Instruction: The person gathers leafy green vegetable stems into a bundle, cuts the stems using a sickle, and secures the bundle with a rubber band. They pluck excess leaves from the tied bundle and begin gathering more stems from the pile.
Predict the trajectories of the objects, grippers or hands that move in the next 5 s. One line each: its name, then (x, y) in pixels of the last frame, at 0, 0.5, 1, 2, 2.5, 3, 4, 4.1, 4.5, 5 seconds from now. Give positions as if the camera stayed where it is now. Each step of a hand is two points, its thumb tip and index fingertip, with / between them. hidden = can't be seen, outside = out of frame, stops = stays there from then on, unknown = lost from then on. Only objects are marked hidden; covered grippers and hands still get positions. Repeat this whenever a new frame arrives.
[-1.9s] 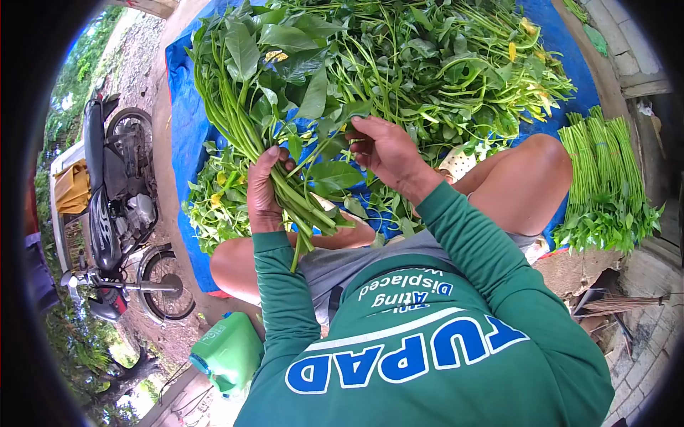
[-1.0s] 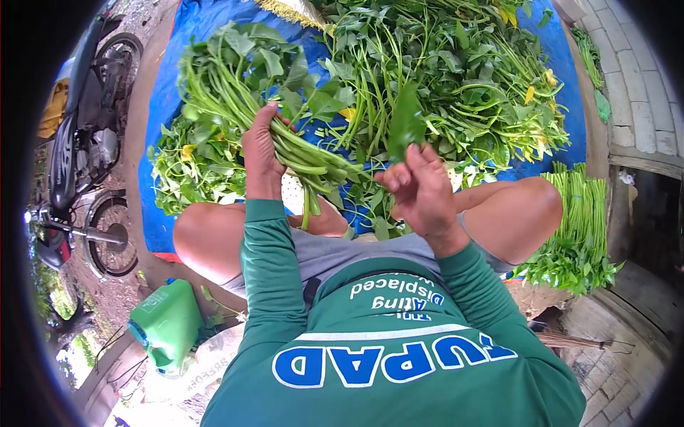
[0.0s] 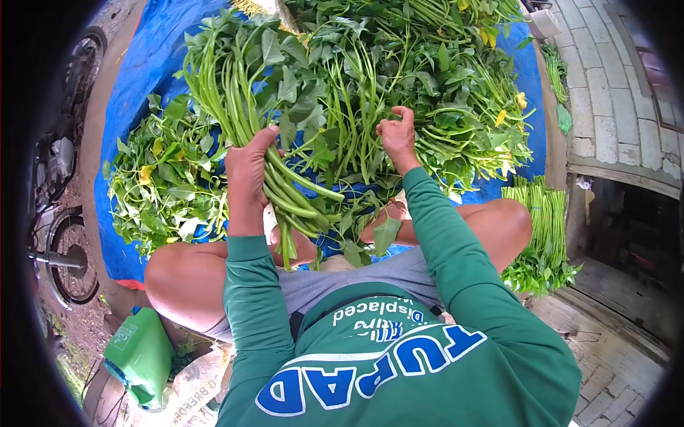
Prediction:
bunch of leafy green stems: (244, 123) (245, 125) (263, 120) (298, 146) (276, 138) (293, 129) (292, 141) (293, 141) (293, 147) (296, 108)
leafy green stem: hidden hidden hidden hidden (370, 119) (400, 71) (309, 124) (309, 124) hidden hidden
left hand: (272, 125)/(270, 136) (277, 132)/(272, 143) (295, 135)/(289, 146) (314, 148)/(323, 157) (305, 147)/(301, 149) (319, 148)/(313, 145) (312, 154)/(311, 148) (312, 154)/(314, 148) (313, 157)/(317, 161) (303, 147)/(295, 132)
right hand: (382, 121)/(391, 111) (355, 125)/(359, 120) (398, 112)/(399, 105) (344, 183)/(342, 176) (364, 134)/(367, 135) (395, 77)/(395, 80) (310, 136)/(314, 134) (312, 139)/(315, 139) (312, 209)/(330, 164) (343, 186)/(343, 151)

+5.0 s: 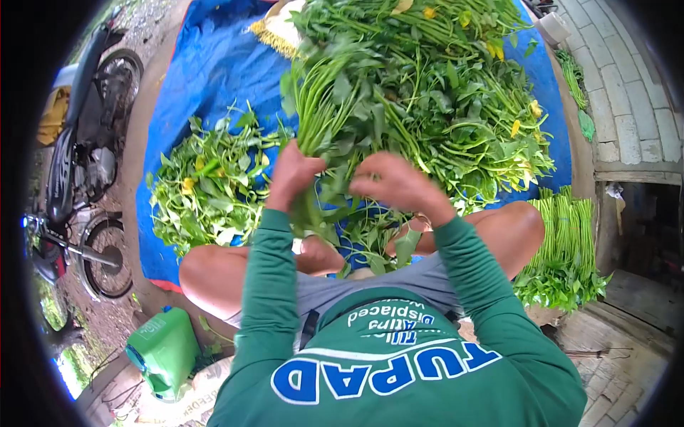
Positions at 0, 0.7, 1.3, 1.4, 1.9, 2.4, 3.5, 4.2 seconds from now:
bunch of leafy green stems: (317, 128) (355, 139) (342, 129) (351, 126) (287, 132) (286, 145) (299, 144) (325, 151)
leafy green stem: hidden hidden hidden hidden hidden (399, 125) (403, 92) (319, 130)
left hand: (324, 161)/(318, 149) (285, 168)/(324, 111) (349, 173)/(346, 134) (370, 166)/(358, 124) (313, 148)/(312, 151) (308, 154)/(308, 164) (331, 160)/(332, 164) (350, 172)/(353, 166)
right hand: (357, 193)/(359, 164) (409, 126)/(399, 104) (369, 159)/(355, 134) (381, 143)/(358, 116) (327, 225)/(337, 180) (414, 133)/(414, 131) (427, 133)/(425, 120) (320, 139)/(332, 127)

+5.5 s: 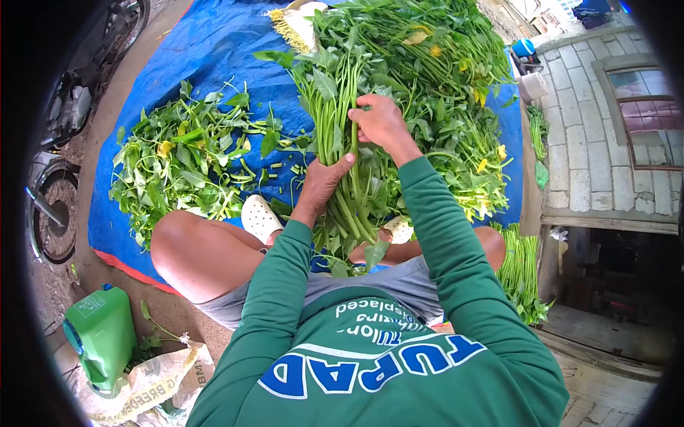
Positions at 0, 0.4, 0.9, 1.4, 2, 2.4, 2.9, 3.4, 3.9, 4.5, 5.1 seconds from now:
bunch of leafy green stems: (335, 139) (319, 147) (316, 162) (292, 138) (292, 133) (300, 133) (313, 143) (318, 169) (284, 134) (290, 136) (309, 142)
leafy green stem: hidden hidden hidden hidden (371, 131) (393, 128) (378, 105) hidden hidden hidden hidden
leafy green stem: hidden hidden hidden hidden hidden hidden hidden hidden hidden (384, 126) (390, 101)
left hand: (352, 155)/(347, 149) (334, 163)/(338, 168) (335, 175)/(328, 175) (310, 151)/(305, 157) (313, 147)/(308, 153) (324, 151)/(320, 151) (337, 157)/(330, 155) (335, 177)/(327, 178) (304, 144)/(298, 144) (312, 147)/(307, 152) (332, 158)/(328, 160)
right hand: (351, 111)/(357, 106) (334, 191)/(342, 172) (333, 214)/(334, 200) (348, 180)/(346, 180) (372, 144)/(372, 146) (401, 149)/(398, 143) (385, 167)/(385, 156) (338, 207)/(337, 204) (355, 173)/(357, 175) (383, 139)/(381, 136) (399, 156)/(402, 140)

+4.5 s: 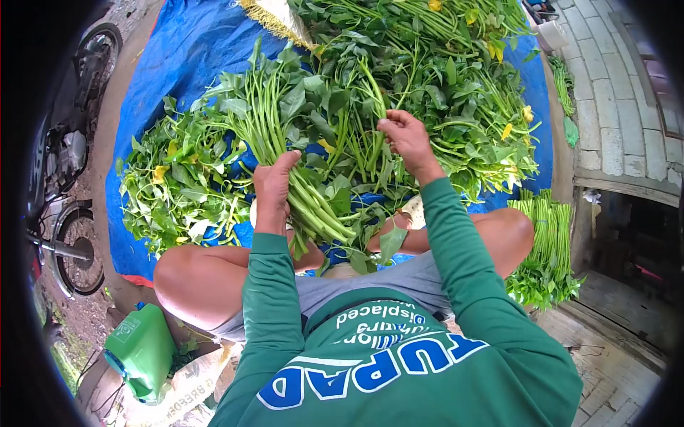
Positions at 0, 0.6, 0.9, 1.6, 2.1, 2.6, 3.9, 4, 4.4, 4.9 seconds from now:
bunch of leafy green stems: (269, 142) (294, 142) (308, 158) (319, 158) (223, 140) (245, 135) (308, 143) (312, 148) (316, 157) (314, 160)
leafy green stem: (381, 105) (374, 81) (324, 156) hidden hidden hidden hidden hidden hidden hidden
leafy green stem: hidden hidden hidden hidden hidden (351, 118) (433, 101) (435, 103) (348, 130) hidden
left hand: (296, 150)/(294, 154) (322, 156)/(321, 157) (325, 167)/(333, 170) (338, 184)/(335, 188) (254, 147)/(256, 156) (272, 151)/(275, 160) (335, 162)/(334, 170) (339, 165)/(339, 172) (342, 171)/(344, 174) (328, 167)/(329, 167)
right hand: (380, 121)/(380, 117) (396, 149)/(398, 127) (347, 191)/(345, 182) (356, 95)/(354, 101) (361, 140)/(366, 142) (347, 136)/(356, 134) (442, 142)/(443, 106) (446, 138)/(448, 106) (362, 148)/(362, 145) (341, 169)/(340, 175)

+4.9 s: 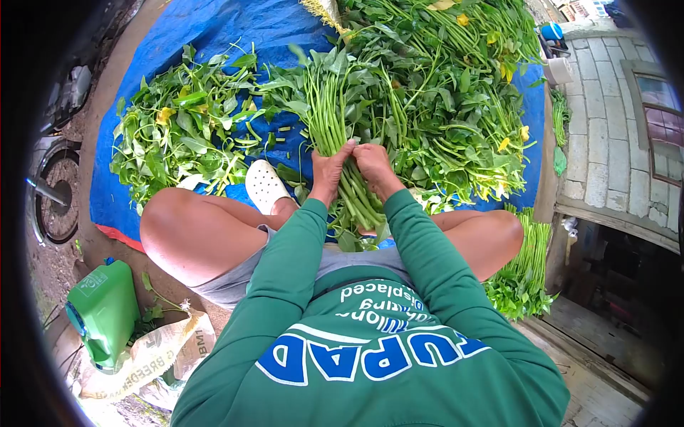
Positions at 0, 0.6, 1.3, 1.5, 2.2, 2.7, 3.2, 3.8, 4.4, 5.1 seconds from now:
bunch of leafy green stems: (329, 130) (323, 126) (326, 123) (348, 95) (391, 82) (387, 91) (389, 91) (346, 71) (196, 114) (275, 83)
left hand: (344, 138)/(343, 139) (340, 137)/(339, 143) (347, 147)/(344, 151) (366, 146)/(365, 143) (390, 175)/(383, 159) (391, 177)/(385, 159) (390, 179)/(385, 164) (360, 145)/(361, 137) (225, 103)/(235, 111) (309, 105)/(308, 113)
right hand: (352, 145)/(350, 151) (345, 163)/(343, 158) (347, 168)/(347, 160) (474, 75)/(466, 69) (551, 95)/(549, 83) (519, 91)/(522, 80) (513, 78)/(517, 79) (569, 93)/(569, 88) (383, 94)/(381, 98) (402, 104)/(400, 100)

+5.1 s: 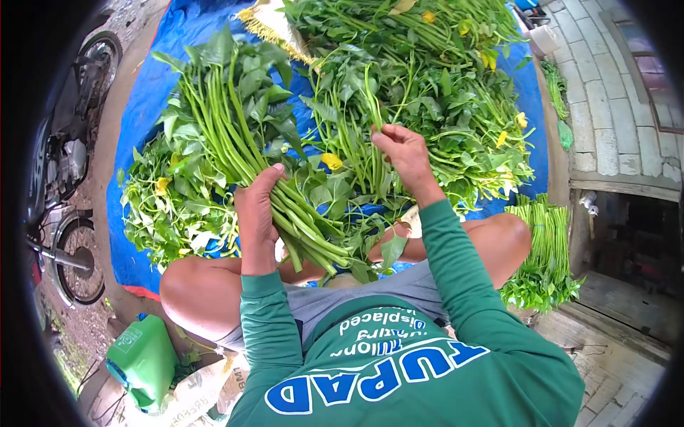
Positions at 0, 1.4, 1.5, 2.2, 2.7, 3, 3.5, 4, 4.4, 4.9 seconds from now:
bunch of leafy green stems: (240, 155) (338, 80) (364, 46) (414, 157) (386, 157) (451, 100) (398, 261) (372, 286) (375, 299) (371, 302)
left hand: (279, 168)/(280, 174) (335, 161)/(298, 128) (319, 126)/(291, 86) (353, 132)/(409, 112) (316, 129)/(342, 74) (426, 31)/(437, 30) (379, 270)/(386, 259) (368, 317)/(357, 290) (341, 289)/(330, 272) (344, 313)/(346, 289)
right hand: (375, 136)/(373, 130) (410, 229)/(410, 196) (421, 246)/(421, 210) (483, 156)/(479, 111) (482, 118)/(469, 114) (632, 106)/(606, 86) (412, 259)/(415, 259) (390, 300)/(392, 274) (399, 325)/(394, 300) (388, 307)/(378, 287)

